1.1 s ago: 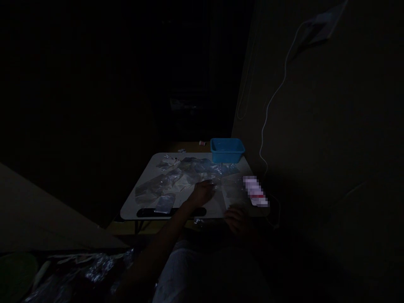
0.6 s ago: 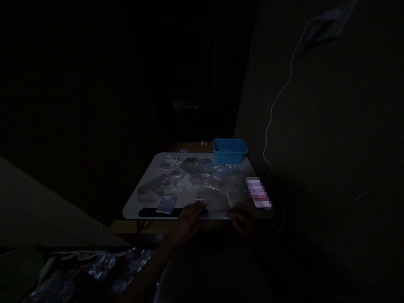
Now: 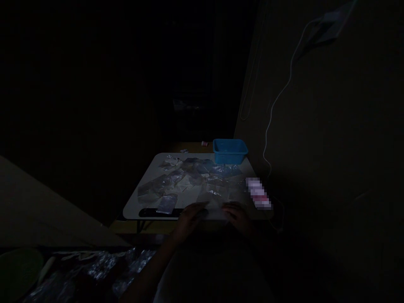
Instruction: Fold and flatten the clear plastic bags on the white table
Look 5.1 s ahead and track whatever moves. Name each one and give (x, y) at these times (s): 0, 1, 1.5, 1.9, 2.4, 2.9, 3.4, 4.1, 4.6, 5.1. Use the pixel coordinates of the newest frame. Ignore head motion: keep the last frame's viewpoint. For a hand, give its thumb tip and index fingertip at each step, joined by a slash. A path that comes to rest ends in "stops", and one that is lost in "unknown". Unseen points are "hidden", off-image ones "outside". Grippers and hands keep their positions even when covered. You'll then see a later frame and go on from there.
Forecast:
left hand: (201, 215)/(206, 206) (201, 200)/(203, 204) (199, 195)/(201, 197) (198, 201)/(199, 193) (197, 201)/(198, 196) (198, 202)/(200, 197) (196, 203)/(198, 199) (210, 206)/(205, 194) (209, 206)/(205, 193) unknown
right hand: (227, 213)/(220, 210) (226, 202)/(223, 203) (225, 200)/(223, 194) (225, 197)/(223, 189) (226, 194)/(224, 187) (227, 204)/(226, 194) (228, 203)/(225, 195) (228, 202)/(225, 192) (208, 213)/(207, 201) (218, 205)/(220, 195)

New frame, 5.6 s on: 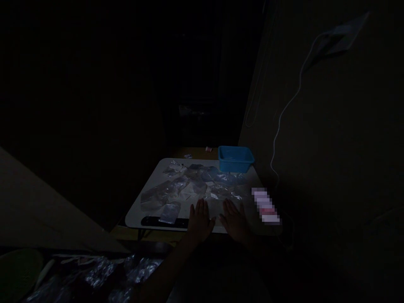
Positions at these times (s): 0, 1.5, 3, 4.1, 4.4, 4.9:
left hand: (214, 217)/(208, 203) (219, 217)/(210, 201) (216, 216)/(210, 200) (210, 209)/(209, 198) (209, 215)/(208, 204) (209, 217)/(208, 205)
right hand: (219, 215)/(221, 203) (220, 212)/(220, 200) (216, 216)/(216, 203) (222, 217)/(222, 203) (223, 215)/(223, 202) (212, 231)/(212, 215)

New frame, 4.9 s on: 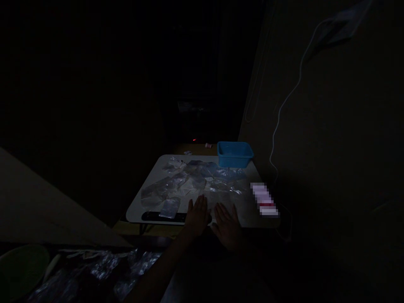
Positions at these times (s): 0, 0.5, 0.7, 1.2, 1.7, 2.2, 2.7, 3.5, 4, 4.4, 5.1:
left hand: (209, 211)/(208, 200) (214, 215)/(207, 199) (215, 216)/(207, 199) (205, 212)/(204, 198) (211, 210)/(211, 196) (215, 213)/(208, 198) (214, 215)/(209, 198) (215, 214)/(208, 198) (215, 214)/(208, 199) (216, 216)/(209, 200) (210, 208)/(210, 198)
right hand: (211, 225)/(212, 209) (223, 220)/(226, 206) (214, 223)/(215, 208) (220, 223)/(221, 209) (221, 224)/(221, 208) (221, 223)/(222, 209) (215, 216)/(216, 203) (222, 207)/(225, 196) (218, 207)/(220, 195) stops

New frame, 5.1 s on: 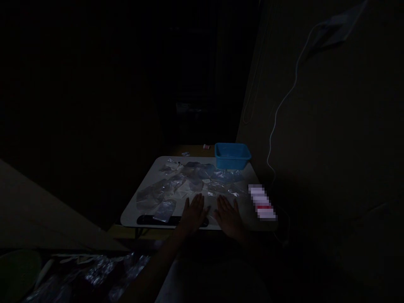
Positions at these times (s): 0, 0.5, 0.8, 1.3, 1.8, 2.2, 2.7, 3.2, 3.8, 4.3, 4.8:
left hand: (207, 211)/(207, 201) (210, 213)/(208, 199) (210, 213)/(207, 199) (208, 210)/(208, 198) (223, 233)/(223, 211) (216, 224)/(223, 216) (204, 191)/(205, 195) (202, 202)/(203, 203) (202, 204)/(204, 202) (200, 206)/(201, 207) (203, 203)/(207, 196)
right hand: (214, 212)/(215, 199) (215, 211)/(215, 199) (215, 208)/(215, 198) (220, 212)/(220, 200) (230, 206)/(229, 193) (232, 203)/(229, 192) (229, 192)/(218, 196) (221, 204)/(221, 202) (222, 205)/(221, 202) (222, 204)/(223, 205) (232, 198)/(227, 194)

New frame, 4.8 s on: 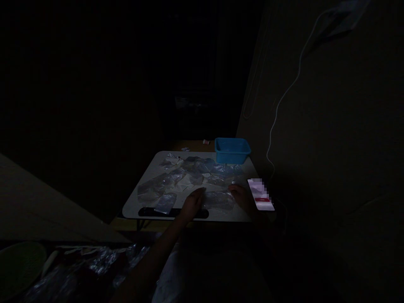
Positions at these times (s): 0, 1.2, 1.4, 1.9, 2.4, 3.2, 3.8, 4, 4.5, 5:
left hand: (203, 196)/(207, 190) (207, 204)/(207, 192) (207, 204)/(207, 192) (208, 204)/(207, 192) (208, 204)/(206, 192) (205, 204)/(205, 192) (201, 199)/(204, 192) (199, 201)/(203, 195) (201, 199)/(202, 194) (199, 202)/(203, 196)
right hand: (232, 191)/(227, 187) (216, 203)/(218, 192) (219, 202)/(221, 192) (223, 202)/(226, 191) (223, 202)/(225, 191) (234, 197)/(232, 189) (233, 199)/(231, 194) (233, 197)/(232, 198) (231, 195)/(232, 197) (231, 192)/(232, 194)

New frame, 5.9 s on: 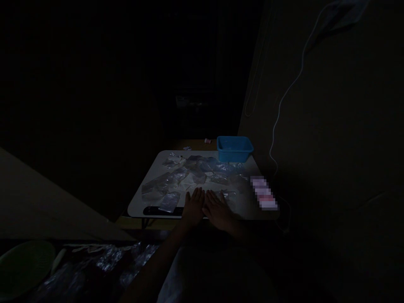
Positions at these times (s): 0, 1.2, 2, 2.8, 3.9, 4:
right hand: (203, 208)/(203, 195) (213, 204)/(213, 191) (227, 199)/(231, 190) (230, 199)/(229, 192) (228, 218)/(220, 206) (227, 216)/(220, 209)

